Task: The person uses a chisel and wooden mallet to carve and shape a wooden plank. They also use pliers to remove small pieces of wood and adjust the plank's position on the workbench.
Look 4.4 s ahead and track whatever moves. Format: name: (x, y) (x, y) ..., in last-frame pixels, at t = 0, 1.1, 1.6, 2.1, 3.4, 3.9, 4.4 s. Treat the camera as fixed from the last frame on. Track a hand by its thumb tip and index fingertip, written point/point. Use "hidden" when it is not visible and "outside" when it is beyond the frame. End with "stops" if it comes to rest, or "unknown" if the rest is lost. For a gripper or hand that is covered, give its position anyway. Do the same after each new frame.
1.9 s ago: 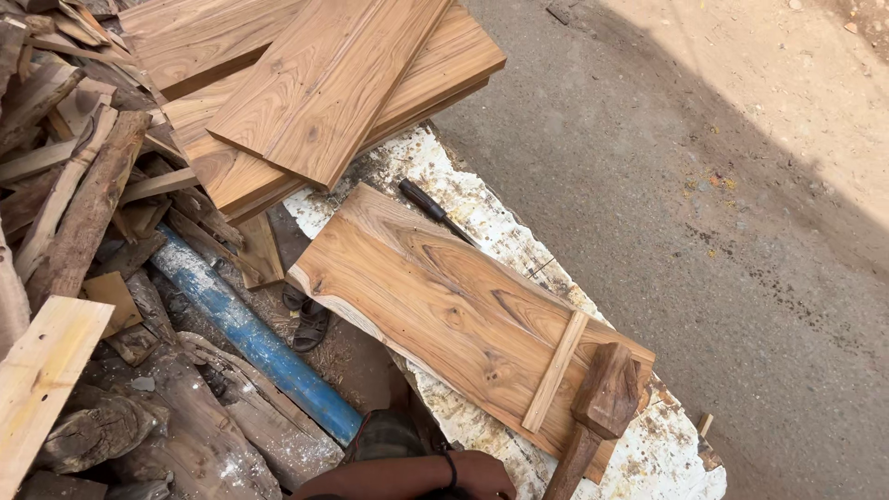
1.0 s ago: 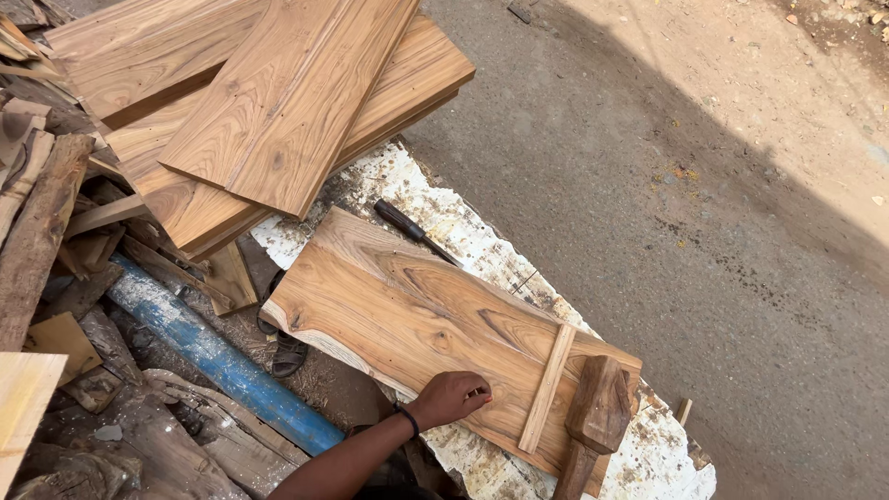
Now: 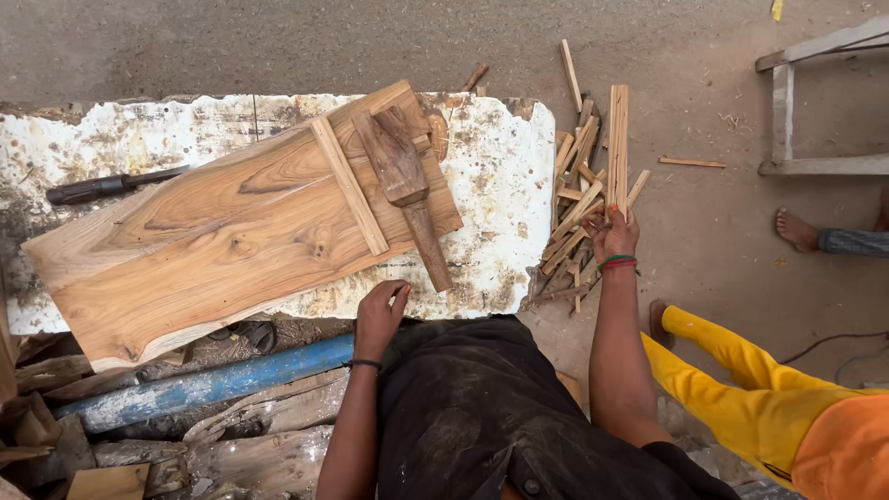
red-handled pincers: hidden hidden hidden (655, 216) (113, 217) (120, 212) (111, 203)
left hand: (406, 287)/(404, 284) (355, 283)/(352, 283) (296, 334)/(293, 338) (285, 304)/(279, 299) (81, 199)/(114, 221) (82, 182)/(113, 199) (116, 178)/(137, 171)
right hand: (614, 206)/(612, 206) (761, 221)/(738, 228) unknown

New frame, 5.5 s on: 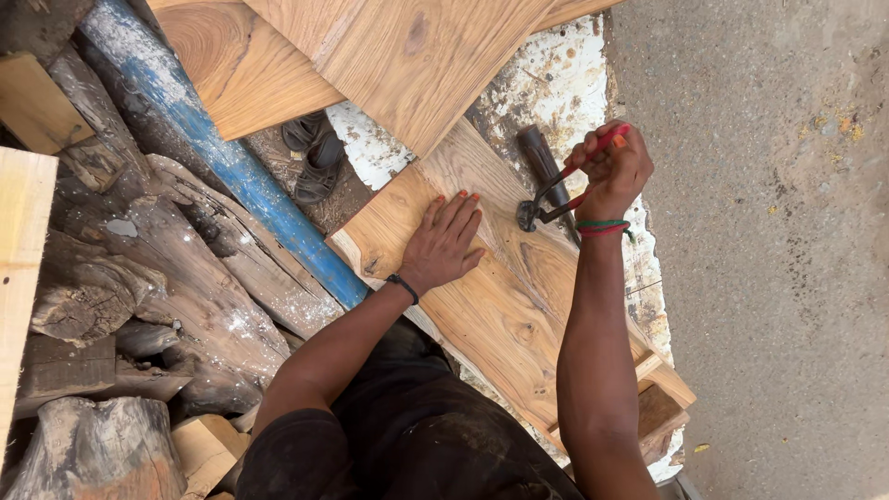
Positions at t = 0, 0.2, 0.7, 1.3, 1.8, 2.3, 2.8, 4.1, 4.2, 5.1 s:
red-handled pincers: (560, 192) (570, 160) (621, 254) (602, 413) (590, 458) (550, 472) (554, 415) (577, 453) (618, 380) (618, 380)
left hand: (481, 247)/(475, 207) (480, 251)/(472, 210) (480, 237)/(472, 205) (509, 310)/(509, 296) (505, 329)/(497, 321) (480, 332)/(485, 310) (483, 317)/(474, 312) (502, 418)/(502, 410) (511, 433)/(512, 426) (547, 474)/(547, 466)
right hand: (622, 139)/(599, 132) (623, 74)/(602, 82) (689, 211)/(665, 200) (663, 349)/(653, 327) (649, 382)/(641, 357) (626, 395)/(620, 366) (613, 376)/(606, 347) (577, 399)/(570, 392) (583, 388)/(575, 380) (547, 459)/(540, 455)

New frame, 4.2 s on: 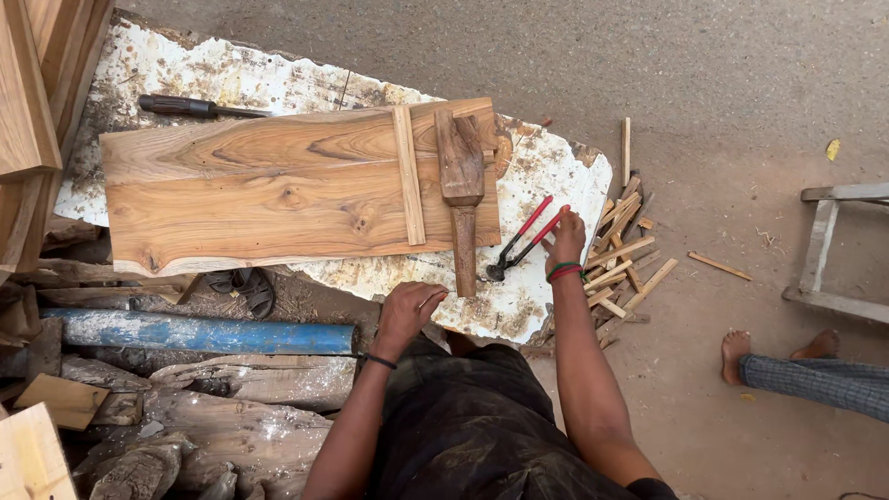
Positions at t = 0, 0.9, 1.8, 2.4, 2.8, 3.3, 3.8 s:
wooden mallet: (461, 187) (461, 187) (461, 187) (360, 131) (386, 134) (370, 175) (368, 201)
dark-handled chisel: (203, 108) (203, 108) (203, 108) (203, 108) (203, 108) (203, 108) (227, 89)
left hand: (444, 298)/(442, 294) (540, 299)/(525, 292) (409, 279)/(402, 275) (263, 209)/(260, 209) (267, 161)/(259, 160) (169, 99)/(155, 107) (189, 66)/(162, 80)
right hand: (566, 209)/(563, 213) (541, 289)/(538, 293) (565, 249)/(559, 256) (412, 176)/(449, 144) (422, 178)/(464, 155) (406, 228)/(451, 199) (396, 253)/(446, 227)

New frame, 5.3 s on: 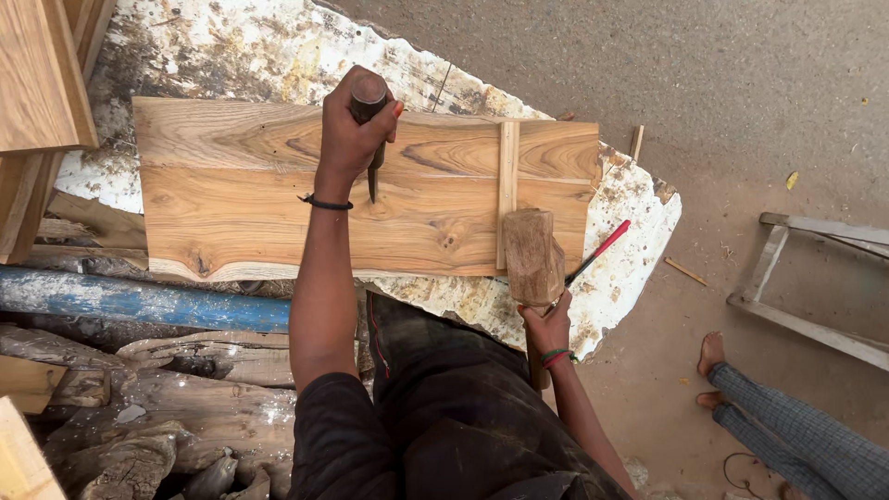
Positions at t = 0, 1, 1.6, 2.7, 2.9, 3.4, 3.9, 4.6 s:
wooden plank with cross batten: (368, 192) (368, 192) (410, 188) (457, 199) stops
wooden mallet: (533, 275) (661, 324) (639, 283) (662, 296) (658, 304) (657, 305) (670, 310) (872, 400)
dark-handled chisel: (371, 132) (615, 202) (558, 193) (666, 274) (673, 277) (665, 301) (664, 291) (667, 273)
left hand: (399, 105)/(386, 102) (610, 205)/(607, 178) (582, 173)/(582, 157) (677, 274)/(686, 242) (698, 280)/(702, 250) (673, 308)/(673, 280) (664, 291)/(681, 279) (669, 273)/(687, 261)
right hand: (524, 309)/(557, 290) (639, 344)/(656, 324) (619, 310)/(637, 296) (638, 321)/(637, 308) (637, 326)/(638, 312) (635, 327)/(632, 316) (641, 334)/(643, 324) (846, 384)/(860, 386)

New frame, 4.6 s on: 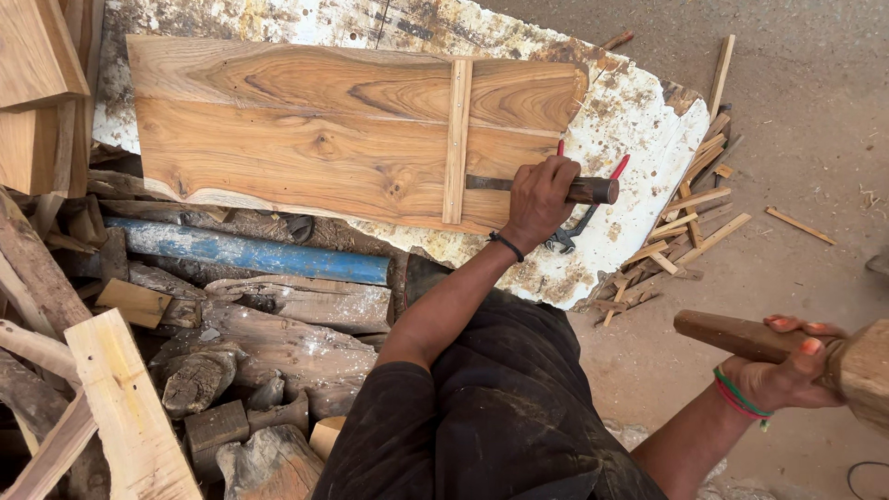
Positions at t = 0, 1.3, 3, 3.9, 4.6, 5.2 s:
wooden mallet: (833, 361) hidden (627, 244) (815, 330) (730, 300) (676, 282)
dark-handled chisel: (545, 187) (545, 196) (545, 196) (528, 191) (521, 197) (519, 208)
left hand: (571, 191)/(576, 171) (572, 202)/(580, 182) (579, 210)/(584, 182) (562, 207)/(556, 188) (553, 218)/(549, 197) (555, 222)/(547, 204)

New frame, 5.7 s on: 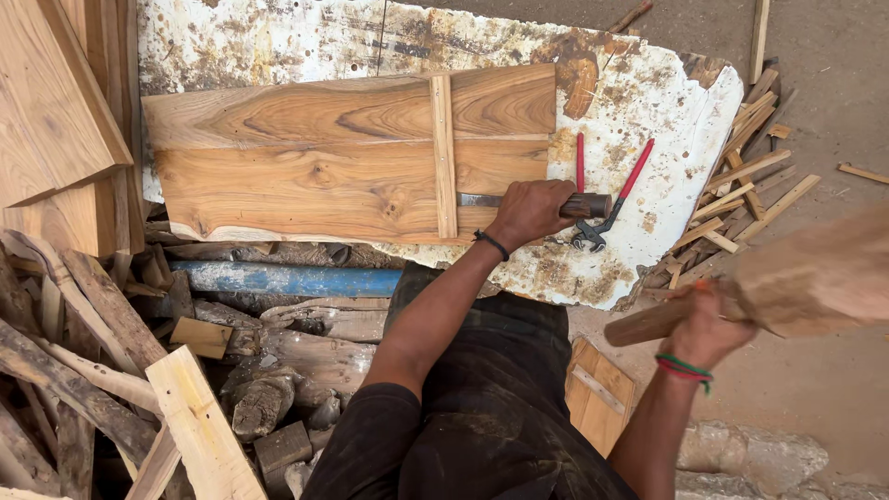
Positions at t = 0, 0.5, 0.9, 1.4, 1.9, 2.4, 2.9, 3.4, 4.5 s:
wooden plank with cross batten: (351, 160) (351, 160) (351, 160) (351, 160) (351, 160) (351, 160) (351, 160) (351, 160) (160, 183)
wooden mallet: (785, 292) (859, 326) (617, 266) (832, 319) (801, 293) (681, 261) (596, 242) (621, 175) (575, 141)
dark-handled chisel: (536, 203) (530, 205) (516, 220) (521, 200) (524, 204) (516, 203) (506, 198) (491, 206) (507, 196)
left hand: (575, 219)/(565, 199) (566, 218)/(557, 202) (558, 222)/(550, 204) (557, 218)/(547, 201) (554, 219)/(543, 201) (554, 223)/(544, 205) (544, 215)/(537, 194) (492, 204)/(478, 183) (351, 146)/(332, 140)
right hand: (707, 288)/(736, 286) (801, 311)/(823, 307) (605, 291)/(636, 271) (753, 301)/(753, 298) (709, 302)/(714, 299) (638, 297)/(640, 292) (562, 288)/(579, 267) (590, 215)/(642, 199) (519, 223)/(551, 198)

